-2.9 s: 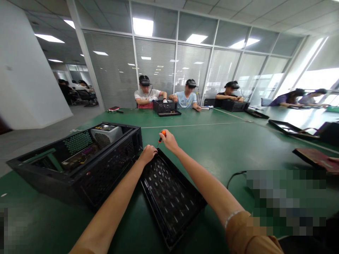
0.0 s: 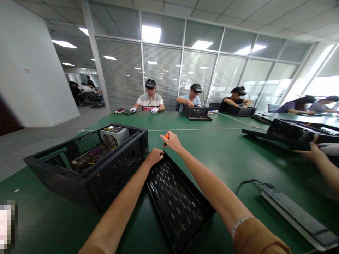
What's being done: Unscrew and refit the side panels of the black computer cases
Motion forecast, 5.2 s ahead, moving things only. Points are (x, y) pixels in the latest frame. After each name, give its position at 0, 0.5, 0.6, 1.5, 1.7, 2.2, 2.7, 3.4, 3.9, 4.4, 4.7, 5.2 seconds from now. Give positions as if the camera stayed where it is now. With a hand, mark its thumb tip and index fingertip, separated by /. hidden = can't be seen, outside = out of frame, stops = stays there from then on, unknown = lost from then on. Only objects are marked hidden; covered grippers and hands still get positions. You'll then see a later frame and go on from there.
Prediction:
orange-handled screwdriver: (166, 140) (167, 140) (167, 140) (233, 235) (224, 235) (199, 185) (199, 191) (201, 192) (200, 192) (200, 191) (201, 192) (186, 188)
black computer case with mesh vents: (94, 164) (94, 164) (94, 164) (94, 164) (93, 164) (121, 137) (135, 123) (137, 123) (142, 122) (154, 112) stops
black slotted case panel: (176, 198) (176, 197) (176, 197) (172, 191) (170, 187) (166, 151) (170, 134) (169, 130) (171, 125) stops
left hand: (163, 156)/(164, 156) (162, 156)/(164, 157) (162, 156)/(164, 157) (30, 217)/(43, 198) (68, 193)/(75, 184) unknown
right hand: (162, 136)/(167, 138) (164, 138)/(164, 139) (165, 136)/(165, 139) (206, 253)/(207, 228) (193, 238)/(198, 227) (178, 179)/(179, 181) (173, 182)/(175, 181) (175, 185)/(177, 183) (175, 186)/(177, 184) (174, 186)/(177, 181) (175, 188)/(178, 184) (162, 196)/(164, 192)

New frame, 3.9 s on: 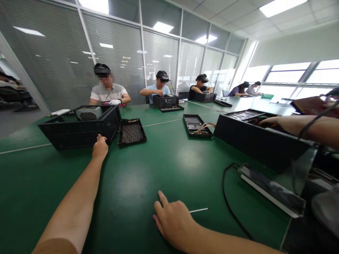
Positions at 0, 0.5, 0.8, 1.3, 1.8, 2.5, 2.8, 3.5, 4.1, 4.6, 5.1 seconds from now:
orange-handled screwdriver: (191, 211) (190, 210) (192, 211) (173, 223) (166, 225) (145, 239) stops
black computer case with mesh vents: (82, 128) (114, 104) stops
left hand: (104, 142)/(107, 140) (111, 141)/(112, 142) (127, 170)/(131, 166) outside outside outside outside outside outside stops
right hand: (156, 218)/(158, 210) (155, 219)/(158, 206) (156, 224)/(160, 212) outside/(138, 248) (134, 253)/(123, 242) outside/(135, 251) outside/(135, 252) outside/(134, 251) outside/(135, 253) outside outside/(135, 252)

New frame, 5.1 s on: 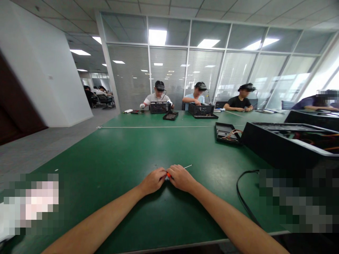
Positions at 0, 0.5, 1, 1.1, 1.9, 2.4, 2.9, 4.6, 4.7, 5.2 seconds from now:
orange-handled screwdriver: (174, 172) (174, 173) (174, 172) (175, 172) outside (263, 247) (262, 207) (194, 134) (192, 132) (187, 140)
black computer case with orange cables: (291, 148) (291, 148) (291, 148) (291, 148) (193, 141) (195, 141) (162, 146) (119, 141) (119, 140) (121, 142)
black case panel with wires: (228, 133) (228, 133) (228, 133) (228, 133) (228, 133) (228, 133) (228, 133) (193, 122) (193, 122) (194, 135)
left hand: (165, 176)/(169, 179) (166, 176)/(169, 179) (166, 176)/(170, 178) (166, 175)/(170, 178) (195, 132)/(195, 133) (194, 134)/(195, 133) (142, 129)/(143, 130) (118, 133)/(121, 133) (128, 132)/(129, 133) (154, 140)/(158, 140)
right hand: (170, 177)/(169, 175) (169, 177)/(169, 175) (169, 176)/(169, 174) (170, 176)/(169, 174) outside (246, 243)/(237, 223) (242, 199)/(238, 187) (190, 132)/(189, 129) (187, 131)/(188, 127) (181, 143)/(181, 144)

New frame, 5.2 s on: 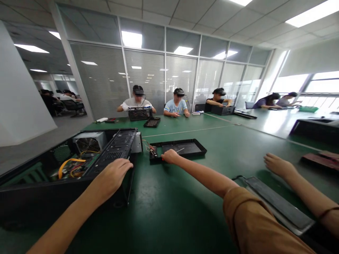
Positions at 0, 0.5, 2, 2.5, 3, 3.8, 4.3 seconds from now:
orange-handled screwdriver: (171, 155) (159, 188) (173, 140) (172, 140) (172, 140) (173, 141) (205, 206)
black case panel with wires: (177, 150) (188, 189) (179, 204) (180, 204) (180, 204) (180, 204) (183, 210)
left hand: (125, 172)/(133, 168) (150, 181)/(153, 179) (169, 155)/(170, 156) (169, 156)/(170, 156) (169, 156)/(171, 156) (169, 156)/(170, 156) (161, 181)/(165, 176)
right hand: (165, 159)/(165, 159) (150, 195)/(150, 187) (171, 138)/(172, 139) (169, 137)/(171, 137) (169, 137)/(172, 136) (170, 139)/(173, 138) (199, 208)/(195, 204)

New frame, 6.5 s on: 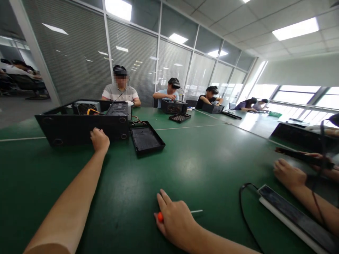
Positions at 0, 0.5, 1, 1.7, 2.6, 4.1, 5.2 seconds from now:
orange-handled screwdriver: (172, 215) (175, 225) (178, 239) outside (170, 248) (158, 230) (151, 232)
black computer case with orange cables: (87, 123) (92, 121) (131, 111) stops
left hand: (102, 131)/(101, 130) (109, 130)/(105, 134) (127, 193)/(127, 188) outside outside (119, 251)/(118, 231) (108, 238)/(110, 219)
right hand: (156, 218)/(154, 196) (159, 233)/(159, 202) outside/(163, 229) outside outside/(158, 253) (168, 238)/(164, 225) (165, 246)/(157, 233)

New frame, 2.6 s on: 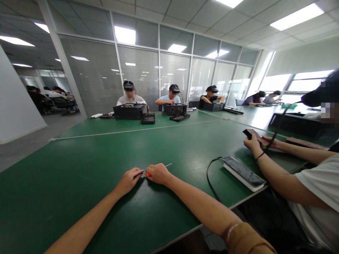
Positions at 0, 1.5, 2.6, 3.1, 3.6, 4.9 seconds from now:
orange-handled screwdriver: (155, 171) (149, 164) (146, 166) (145, 165) (144, 169) (144, 171)
left hand: (142, 175)/(147, 172) (132, 167)/(132, 165) (128, 165)/(128, 162) (127, 165)/(128, 161) (129, 166)/(129, 163) (129, 167)/(130, 163)
right hand: (148, 176)/(149, 174) (153, 165)/(152, 163) (151, 168)/(149, 165) (151, 167)/(148, 165) (147, 173)/(147, 170) (146, 174)/(147, 174)

